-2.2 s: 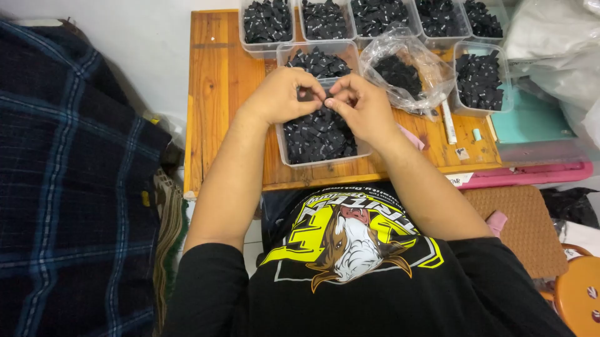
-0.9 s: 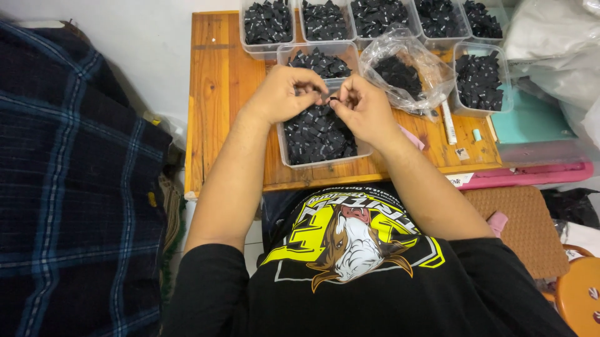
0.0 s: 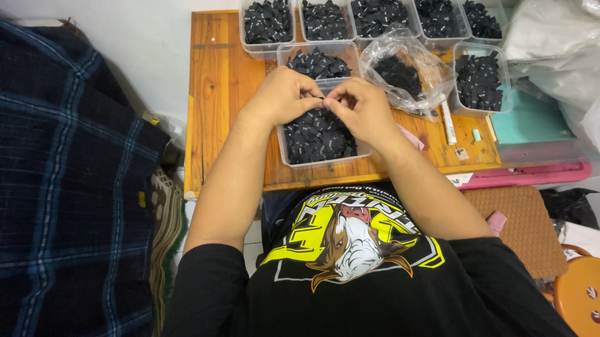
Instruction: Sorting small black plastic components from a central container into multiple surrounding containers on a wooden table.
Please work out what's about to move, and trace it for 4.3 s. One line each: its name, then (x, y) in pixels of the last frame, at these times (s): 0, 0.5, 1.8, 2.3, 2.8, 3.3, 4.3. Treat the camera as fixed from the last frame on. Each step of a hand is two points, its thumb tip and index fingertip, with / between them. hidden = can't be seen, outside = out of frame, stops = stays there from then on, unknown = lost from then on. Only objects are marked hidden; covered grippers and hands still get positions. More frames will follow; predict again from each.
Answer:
small black piece: (322, 98) (322, 104) (306, 65) hidden hidden hidden hidden
small black piece: hidden hidden hidden hidden (323, 109) (327, 100) (322, 95)
left hand: (320, 101)/(324, 99) (323, 106)/(327, 105) (308, 72)/(306, 64) (303, 67)/(303, 55) (322, 79)/(324, 84) (323, 95)/(324, 97) (320, 93)/(320, 90)
right hand: (328, 101)/(330, 97) (326, 107)/(328, 103) (321, 114)/(322, 105) (327, 140)/(328, 133) (322, 115)/(324, 113) (326, 108)/(326, 101) (329, 105)/(332, 96)

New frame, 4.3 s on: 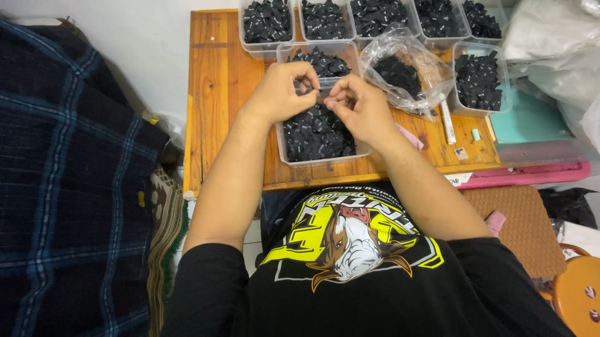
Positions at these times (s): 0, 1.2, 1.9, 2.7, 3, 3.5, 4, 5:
small black piece: hidden (330, 99) (328, 100) (326, 102) (327, 98) (326, 93) (323, 91) (309, 68)
left hand: (319, 92)/(319, 89) (320, 86)/(325, 90) (326, 104)/(329, 96) (325, 107)/(323, 101) (325, 104)/(322, 99) (321, 98)/(318, 92) (321, 99)/(319, 92) (310, 73)/(312, 73)
right hand: (328, 104)/(331, 95) (327, 107)/(334, 100) (330, 104)/(346, 94) (325, 111)/(326, 104) (327, 107)/(330, 102) (333, 94)/(334, 96) (329, 95)/(328, 86) (317, 140)/(318, 124)

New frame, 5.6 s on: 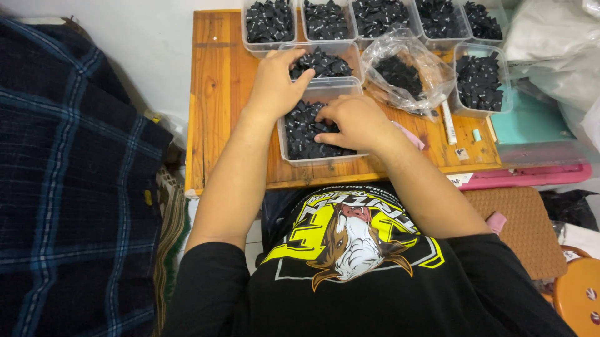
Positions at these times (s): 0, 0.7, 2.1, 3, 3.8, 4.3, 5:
small black piece: hidden hidden (334, 99) (327, 101) (331, 99) (329, 97) (317, 77)
left hand: (312, 71)/(304, 50) (300, 68)/(305, 62) (318, 93)/(321, 85) (323, 105)/(322, 95) (326, 106)/(324, 96) (325, 101)/(325, 93) (314, 80)/(317, 77)
right hand: (317, 139)/(319, 122) (331, 133)/(328, 130) (332, 103)/(333, 97) (322, 107)/(329, 97) (331, 106)/(331, 98) (330, 104)/(331, 98) (324, 108)/(327, 111)

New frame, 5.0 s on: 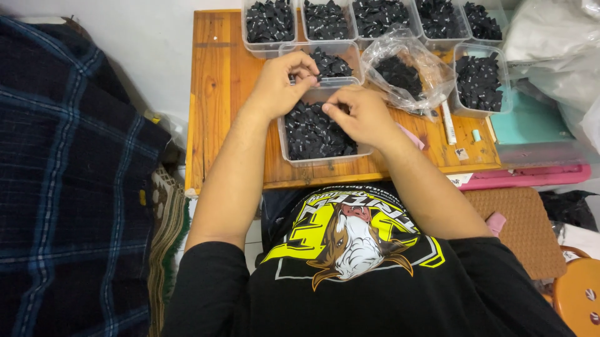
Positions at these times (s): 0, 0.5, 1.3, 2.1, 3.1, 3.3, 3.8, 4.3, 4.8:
small black piece: hidden hidden hidden hidden (328, 103) (328, 103) (324, 106) (321, 91) (320, 91)
left hand: (315, 80)/(317, 76) (292, 62)/(306, 57) (324, 103)/(328, 96) (316, 94)/(324, 93) (328, 114)/(324, 101) (330, 109)/(325, 99) (324, 103)/(325, 99) (318, 88)/(324, 86) (318, 88)/(323, 86)
right hand: (325, 107)/(327, 110) (325, 126)/(327, 124) (323, 110)/(329, 106) (325, 144)/(320, 120) (332, 106)/(331, 96) (330, 109)/(329, 95) (327, 114)/(326, 98) (321, 130)/(324, 115) (327, 132)/(332, 127)

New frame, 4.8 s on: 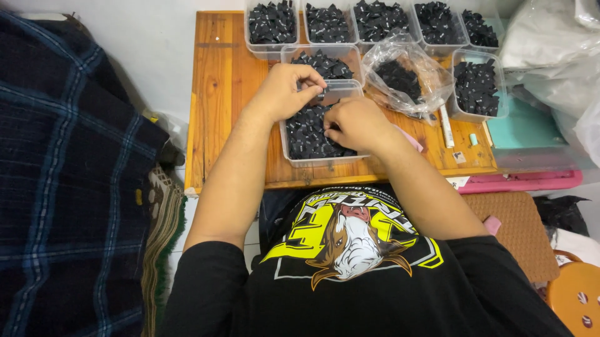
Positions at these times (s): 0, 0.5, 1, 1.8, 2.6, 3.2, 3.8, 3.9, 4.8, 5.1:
small black piece: hidden hidden hidden (324, 103) (327, 102) (324, 98) (309, 71) (307, 69) hidden hidden
left hand: (319, 90)/(324, 88) (306, 68)/(300, 49) (318, 80)/(325, 78) (322, 104)/(326, 94) (323, 102)/(326, 95) (322, 98)/(322, 91) (307, 75)/(306, 74) (304, 71)/(304, 72) (309, 71)/(310, 57) (324, 97)/(325, 87)
right hand: (327, 134)/(332, 129) (324, 133)/(330, 131) (327, 122)/(326, 124) (331, 112)/(329, 102) (333, 109)/(340, 106) (327, 117)/(334, 110) (323, 131)/(325, 119) (323, 132)/(325, 121) (329, 138)/(328, 129) (324, 122)/(327, 115)

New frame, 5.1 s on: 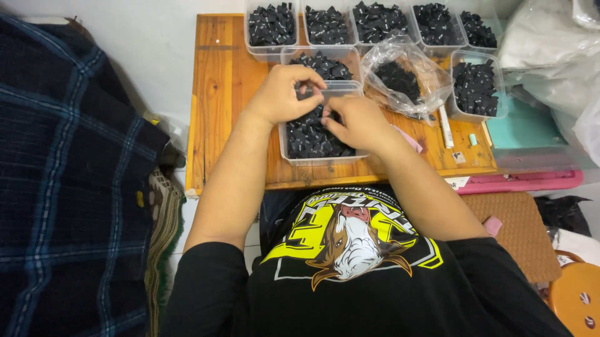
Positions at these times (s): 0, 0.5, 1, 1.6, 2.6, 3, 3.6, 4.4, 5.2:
small black piece: (324, 116) (326, 105) (325, 104) (322, 106) (321, 86) hidden hidden hidden hidden
small black piece: hidden hidden hidden hidden hidden hidden (323, 113) (324, 105) (325, 100)
left hand: (324, 98)/(325, 88) (328, 112)/(330, 101) (326, 107)/(330, 100) (320, 103)/(325, 102) (315, 85)/(328, 86) (293, 64)/(303, 51) (323, 87)/(325, 89) (323, 108)/(326, 100) (323, 105)/(326, 98)
right hand: (324, 123)/(327, 116) (326, 113)/(328, 106) (328, 110)/(331, 106) (328, 111)/(332, 109) (325, 117)/(327, 110) (321, 123)/(327, 123) (323, 116)/(323, 112) (328, 111)/(329, 106) (332, 102)/(331, 103)

